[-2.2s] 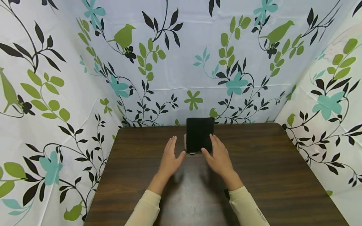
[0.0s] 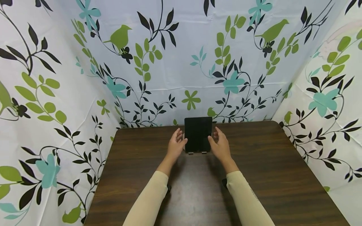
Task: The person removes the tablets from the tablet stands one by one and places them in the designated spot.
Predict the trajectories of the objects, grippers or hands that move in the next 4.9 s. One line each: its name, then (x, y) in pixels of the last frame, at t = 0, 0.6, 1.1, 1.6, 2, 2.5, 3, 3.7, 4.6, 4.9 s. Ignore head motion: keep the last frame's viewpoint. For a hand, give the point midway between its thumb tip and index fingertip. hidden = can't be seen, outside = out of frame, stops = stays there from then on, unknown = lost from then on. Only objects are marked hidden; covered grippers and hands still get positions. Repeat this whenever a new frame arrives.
left hand: (180, 133) (181, 135) (182, 137) (181, 139) stops
right hand: (209, 131) (209, 133) (208, 135) (207, 137) stops

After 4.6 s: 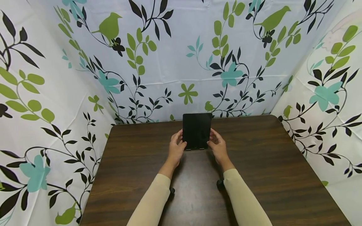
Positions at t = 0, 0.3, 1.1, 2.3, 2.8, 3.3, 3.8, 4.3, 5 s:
black tablet: (196, 131) (197, 132) (194, 134) (175, 135) (170, 141) (166, 142) (165, 144) (165, 146) (166, 148)
left hand: (182, 136) (181, 136) (179, 137) (158, 139) (155, 144) (150, 145) (150, 146) (150, 148) (150, 150)
right hand: (206, 135) (206, 135) (204, 137) (185, 138) (180, 141) (176, 142) (174, 144) (174, 147) (175, 148)

